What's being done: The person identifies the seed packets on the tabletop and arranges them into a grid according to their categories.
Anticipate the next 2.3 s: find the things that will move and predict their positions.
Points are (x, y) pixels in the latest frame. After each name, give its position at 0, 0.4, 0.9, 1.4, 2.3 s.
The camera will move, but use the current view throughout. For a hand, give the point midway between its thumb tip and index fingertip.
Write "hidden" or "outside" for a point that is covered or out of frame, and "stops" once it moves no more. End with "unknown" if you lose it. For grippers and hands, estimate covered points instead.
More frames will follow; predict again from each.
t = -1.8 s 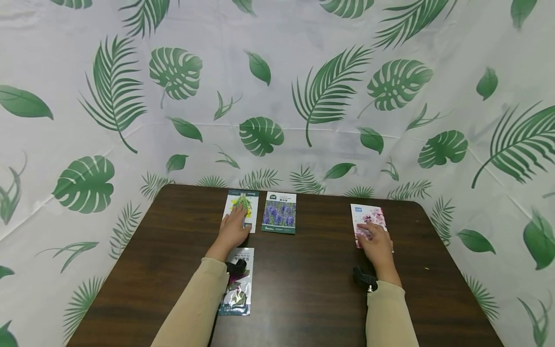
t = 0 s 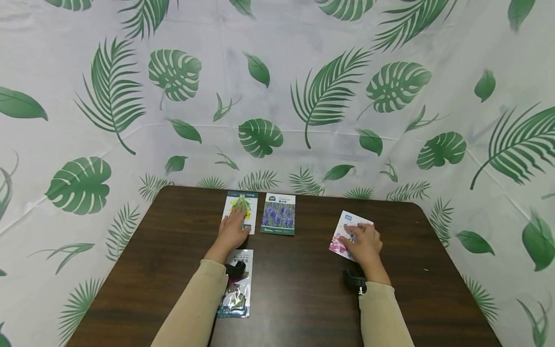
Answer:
pink and white flower seed packet: (351, 237) (346, 240) (338, 247) (328, 255) (298, 267)
right hand: (345, 233) (341, 234) (335, 240) (324, 249) (293, 261)

